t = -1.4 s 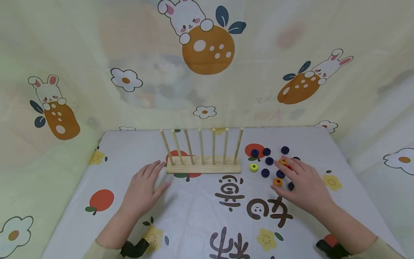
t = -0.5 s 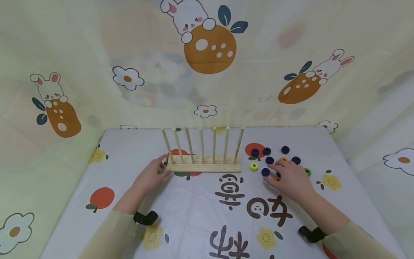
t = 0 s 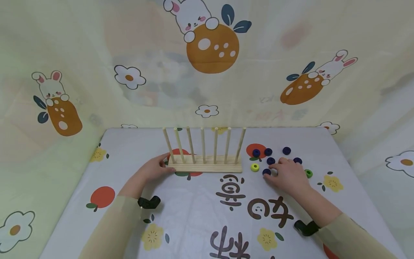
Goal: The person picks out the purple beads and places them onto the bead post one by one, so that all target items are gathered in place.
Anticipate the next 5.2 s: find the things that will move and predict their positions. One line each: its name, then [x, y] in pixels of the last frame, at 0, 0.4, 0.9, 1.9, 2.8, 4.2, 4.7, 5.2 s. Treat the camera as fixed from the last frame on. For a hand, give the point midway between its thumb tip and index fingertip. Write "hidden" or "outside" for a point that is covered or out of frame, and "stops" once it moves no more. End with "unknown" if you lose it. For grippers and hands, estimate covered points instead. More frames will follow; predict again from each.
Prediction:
purple bead: [267, 172] [267, 172] [268, 166] [263, 145] [247, 125] [236, 162] stops
right hand: [273, 172] [272, 172] [274, 167] [270, 147] [255, 128] [250, 130] [254, 135] [269, 147]

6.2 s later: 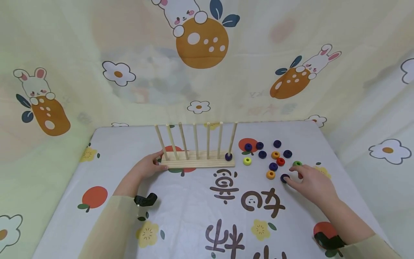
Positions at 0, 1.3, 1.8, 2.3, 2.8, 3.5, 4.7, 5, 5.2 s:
purple bead: [285, 178] [285, 178] [283, 169] [277, 162] [270, 153] [262, 146] [249, 126] [242, 121] [240, 119]
right hand: [291, 175] [290, 180] [287, 172] [280, 164] [274, 155] [266, 148] [253, 129] [247, 124] [246, 122]

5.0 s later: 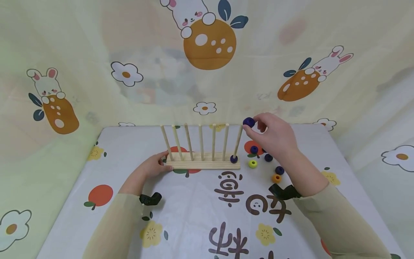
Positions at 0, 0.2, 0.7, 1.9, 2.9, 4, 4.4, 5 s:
purple bead: [248, 123] [247, 121] [243, 123] [241, 128] [234, 156] stops
right hand: [254, 126] [252, 124] [249, 126] [248, 129] [256, 140] [286, 164] [285, 168] [284, 171]

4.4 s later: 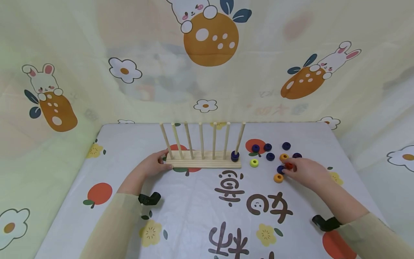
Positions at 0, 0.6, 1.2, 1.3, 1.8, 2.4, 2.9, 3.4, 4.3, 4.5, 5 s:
purple bead: [281, 169] [281, 169] [282, 169] [282, 169] [281, 162] [271, 153] [263, 146] [255, 126] [245, 121] [243, 122] [243, 124]
right hand: [287, 168] [286, 171] [287, 172] [287, 171] [286, 164] [278, 156] [269, 148] [261, 129] [252, 124] stops

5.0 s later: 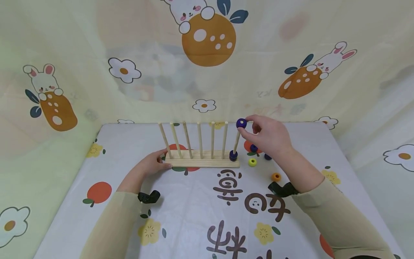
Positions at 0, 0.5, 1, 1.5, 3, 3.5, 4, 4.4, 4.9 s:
purple bead: [241, 124] [240, 127] [234, 151] stops
purple bead: [268, 156] [268, 156] [268, 156] [268, 156] [268, 155] [268, 156] [269, 151] [268, 148] [264, 144]
right hand: [248, 126] [249, 128] [249, 129] [256, 133] [274, 156] [274, 157] [274, 155] [273, 151] [269, 146]

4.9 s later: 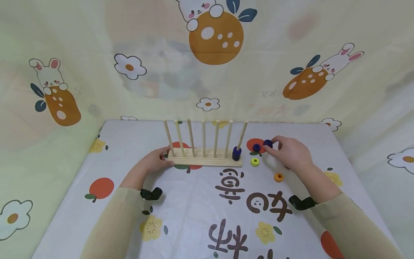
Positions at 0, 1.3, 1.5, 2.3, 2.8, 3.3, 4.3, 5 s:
purple bead: [268, 144] [261, 124] [258, 120] [249, 121] [248, 122] [242, 142] stops
right hand: [273, 146] [265, 127] [262, 124] [252, 123] [252, 125] [251, 126] [266, 130] [275, 138]

